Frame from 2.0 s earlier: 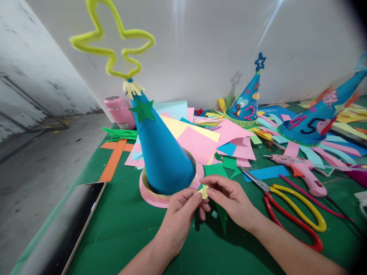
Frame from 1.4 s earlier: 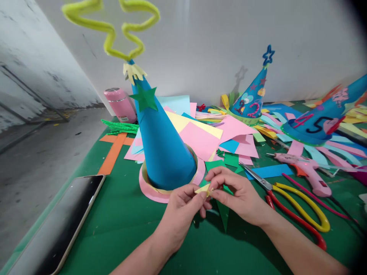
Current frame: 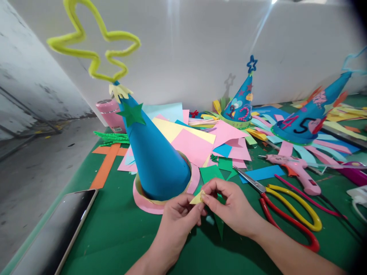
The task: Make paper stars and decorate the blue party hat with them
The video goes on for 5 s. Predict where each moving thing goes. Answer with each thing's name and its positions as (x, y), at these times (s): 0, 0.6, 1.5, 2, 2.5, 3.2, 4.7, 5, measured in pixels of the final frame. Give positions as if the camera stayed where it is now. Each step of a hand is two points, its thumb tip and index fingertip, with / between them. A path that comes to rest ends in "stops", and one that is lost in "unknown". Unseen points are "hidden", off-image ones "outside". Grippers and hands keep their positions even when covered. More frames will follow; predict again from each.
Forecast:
left hand: (206, 203)/(206, 207) (204, 204)/(205, 212) (204, 202)/(205, 209) (202, 200)/(203, 205) (204, 200)/(205, 208) (205, 202)/(206, 211) (207, 205)/(208, 212) (210, 207)/(210, 214)
right hand: (203, 196)/(204, 200) (202, 198)/(203, 201) (199, 197)/(207, 206) (206, 186)/(203, 202) (201, 196)/(204, 205) (205, 196)/(197, 194) (206, 199)/(205, 204) (205, 200)/(206, 205)

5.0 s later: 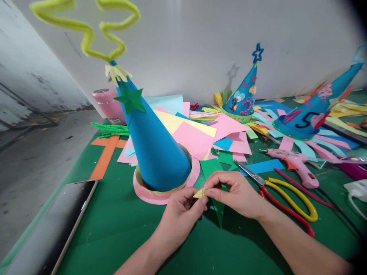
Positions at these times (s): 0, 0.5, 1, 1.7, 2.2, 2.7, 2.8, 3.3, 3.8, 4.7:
small yellow paper star: (200, 194) (198, 192) (198, 191) (198, 193) (195, 188) (196, 190) (196, 195) (200, 192) (199, 188) (198, 195)
left hand: (210, 197)/(210, 205) (207, 196)/(207, 202) (207, 195)/(208, 202) (206, 194)/(207, 203) (202, 190)/(204, 198) (203, 192)/(205, 204) (207, 195)/(205, 207) (207, 194)/(205, 206) (208, 194)/(207, 201) (208, 196)/(206, 209)
right hand: (206, 191)/(206, 195) (204, 190)/(202, 189) (204, 190)/(204, 197) (202, 187)/(208, 200) (202, 187)/(204, 195) (203, 186)/(206, 199) (201, 187)/(205, 197) (206, 180)/(204, 194) (203, 183)/(211, 196) (201, 188)/(207, 198)

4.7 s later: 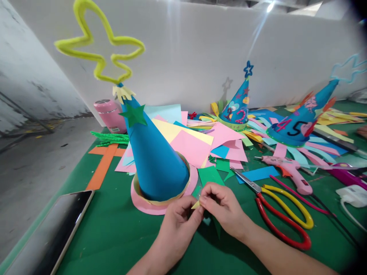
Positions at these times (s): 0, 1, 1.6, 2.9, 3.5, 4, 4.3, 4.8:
small yellow paper star: (197, 204) (194, 197) (194, 196) (200, 198) (200, 198) (197, 196) stops
left hand: (206, 205)/(204, 218) (191, 193)/(196, 210) (197, 196)/(199, 207) (200, 200)/(203, 208) (201, 202)/(203, 207) (199, 200)/(200, 210) (198, 199)/(201, 210) (198, 198)/(202, 211)
right hand: (199, 197)/(205, 207) (203, 198)/(201, 206) (200, 197)/(200, 191) (203, 190)/(205, 201) (204, 190)/(206, 201) (202, 195)/(201, 196) stops

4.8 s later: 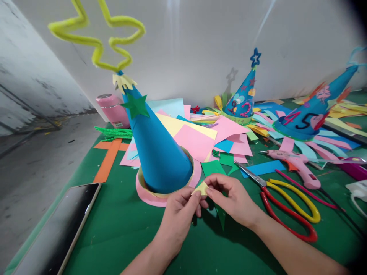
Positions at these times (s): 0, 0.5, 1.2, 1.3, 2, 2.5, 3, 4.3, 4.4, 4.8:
left hand: (201, 191)/(206, 203) (204, 194)/(207, 200) (206, 194)/(208, 194) (206, 195)/(208, 194) (200, 191)/(207, 195) (204, 192)/(208, 195) (208, 195)/(208, 194) (202, 192)/(205, 202) (202, 192)/(206, 202) (205, 195)/(211, 205)
right hand: (207, 189)/(204, 192) (207, 188)/(209, 195) (209, 185)/(213, 190) (209, 185)/(211, 191) (209, 183)/(213, 191) (210, 186)/(213, 193) (209, 187)/(212, 194) (210, 198)/(204, 200) (209, 197)/(205, 198) (205, 193)/(205, 191)

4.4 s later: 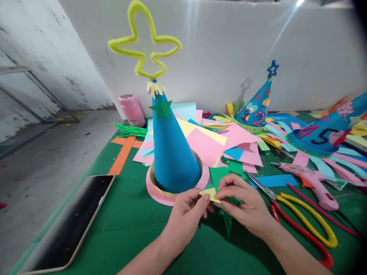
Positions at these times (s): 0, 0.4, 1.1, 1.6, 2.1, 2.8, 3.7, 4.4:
left hand: (212, 195)/(215, 206) (214, 198)/(220, 209) (221, 204)/(221, 214) (216, 198)/(214, 207) (211, 198)/(207, 209) (209, 197)/(210, 210) (209, 201)/(208, 212) (208, 198)/(206, 213)
right hand: (218, 201)/(214, 201) (215, 196)/(214, 195) (217, 195)/(221, 203) (214, 194)/(211, 194) (214, 198)/(212, 199) (214, 198)/(214, 200) (216, 203)/(215, 204) (215, 205)/(208, 203)

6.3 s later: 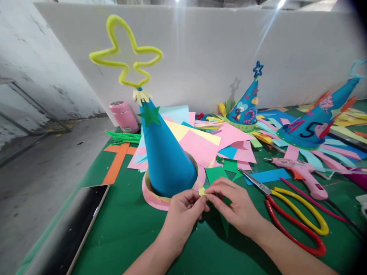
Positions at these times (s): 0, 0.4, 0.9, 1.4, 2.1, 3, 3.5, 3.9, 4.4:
left hand: (209, 196)/(208, 207) (205, 196)/(209, 209) (204, 198)/(206, 211) (204, 197)/(209, 214) (205, 197)/(210, 212) (203, 190)/(207, 202) (208, 192)/(209, 209) (207, 194)/(207, 207) (207, 196)/(211, 209)
right hand: (212, 197)/(204, 196) (211, 197)/(206, 198) (211, 201)/(207, 202) (211, 202)/(204, 199) (212, 201)/(203, 202) (215, 199)/(203, 189) (208, 193)/(207, 198) (208, 193)/(210, 201) (210, 193)/(213, 204)

